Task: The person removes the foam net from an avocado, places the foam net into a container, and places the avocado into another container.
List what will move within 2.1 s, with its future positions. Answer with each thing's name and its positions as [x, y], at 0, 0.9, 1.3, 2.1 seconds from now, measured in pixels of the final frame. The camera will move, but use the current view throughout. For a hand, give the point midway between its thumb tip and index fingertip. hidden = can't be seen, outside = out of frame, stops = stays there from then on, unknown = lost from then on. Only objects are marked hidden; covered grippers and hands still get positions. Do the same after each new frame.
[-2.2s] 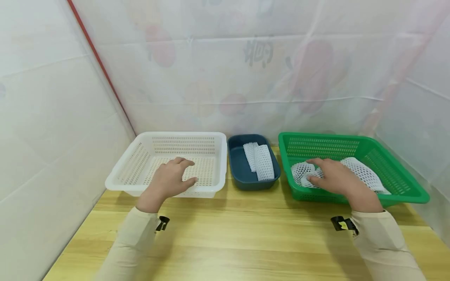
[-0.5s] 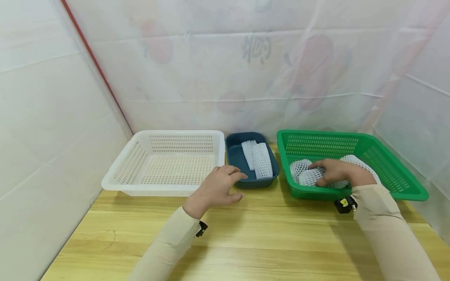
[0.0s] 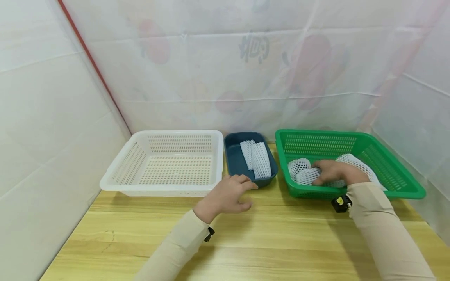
left hand: [258, 198] [259, 200] [258, 199] [253, 208]

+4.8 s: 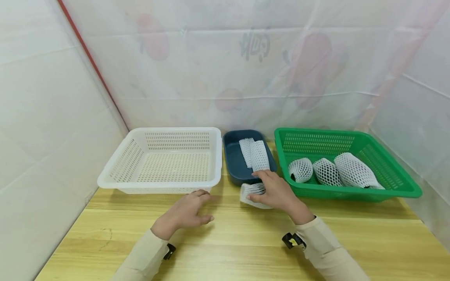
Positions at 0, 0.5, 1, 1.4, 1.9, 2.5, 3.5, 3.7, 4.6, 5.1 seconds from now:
dark green avocado: [257, 194] [258, 191] [259, 192] [259, 193] [260, 192] [260, 195] [257, 198] [256, 197] [245, 201] [244, 199]
left hand: [216, 211] [216, 211] [226, 207] [237, 201] [240, 193] [244, 197] [247, 202] [246, 202] [241, 201] [241, 199]
right hand: [253, 188] [257, 192] [262, 196] [269, 197] [273, 195] [275, 197] [274, 197] [275, 197] [276, 200] [272, 198]

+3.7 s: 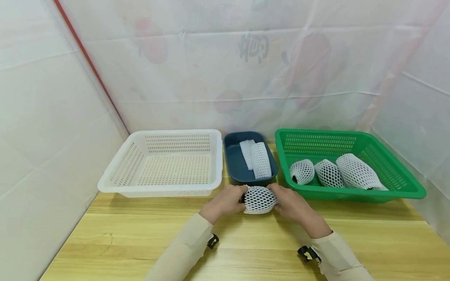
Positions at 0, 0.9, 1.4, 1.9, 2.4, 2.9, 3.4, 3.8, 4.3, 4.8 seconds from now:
dark green avocado: [257, 200] [246, 203] [245, 202] [246, 201] [243, 202] [242, 203] [245, 203] [244, 203] [236, 207] [235, 208]
right hand: [276, 199] [277, 202] [273, 201] [263, 202] [267, 203] [265, 202] [256, 204] [267, 205] [276, 204] [272, 199]

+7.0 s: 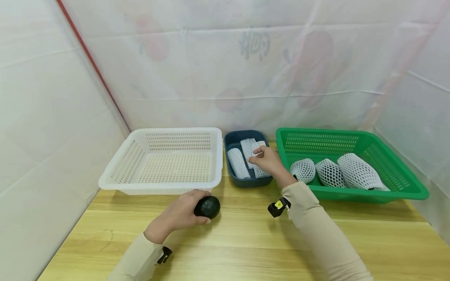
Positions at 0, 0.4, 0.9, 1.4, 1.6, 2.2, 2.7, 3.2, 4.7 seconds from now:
dark green avocado: [207, 207] [211, 209] [212, 203] [208, 194] [203, 188] [194, 173] [186, 168] [158, 165] [158, 165]
left hand: [212, 210] [217, 214] [219, 207] [215, 197] [211, 191] [200, 174] [190, 168] [186, 169] [226, 183]
right hand: [254, 156] [257, 163] [254, 172] [250, 177] [246, 177] [235, 181] [230, 182] [230, 184] [253, 178]

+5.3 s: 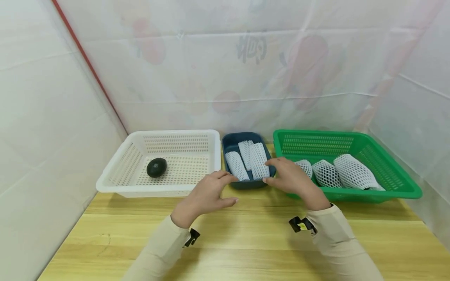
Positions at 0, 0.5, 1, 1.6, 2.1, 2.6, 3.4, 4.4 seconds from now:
avocado wrapped in white foam net: [303, 169] [303, 169] [303, 169] [303, 169] [298, 172] [299, 173] [300, 169] [298, 158]
left hand: [241, 192] [249, 196] [256, 201] [261, 203] [261, 207] [256, 208] [263, 204] [255, 204]
right hand: [268, 173] [280, 168] [292, 165] [295, 165] [299, 167] [297, 175] [295, 165] [292, 160]

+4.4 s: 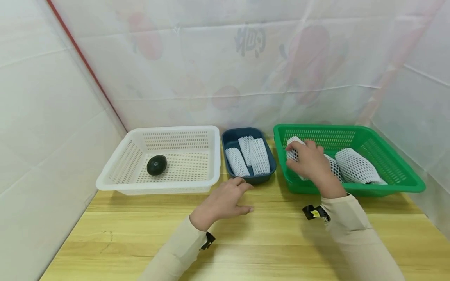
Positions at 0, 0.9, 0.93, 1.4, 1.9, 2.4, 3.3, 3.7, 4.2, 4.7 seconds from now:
avocado wrapped in white foam net: [297, 154] [277, 155] [277, 155] [266, 166] [257, 175] [250, 183] [245, 194] [244, 196] [244, 196] [245, 201]
left hand: [256, 200] [240, 205] [239, 205] [233, 206] [228, 207] [221, 207] [212, 206] [207, 207] [212, 208] [220, 207]
right hand: [293, 155] [279, 159] [279, 159] [268, 167] [260, 179] [256, 188] [250, 199] [250, 201] [250, 201] [253, 199]

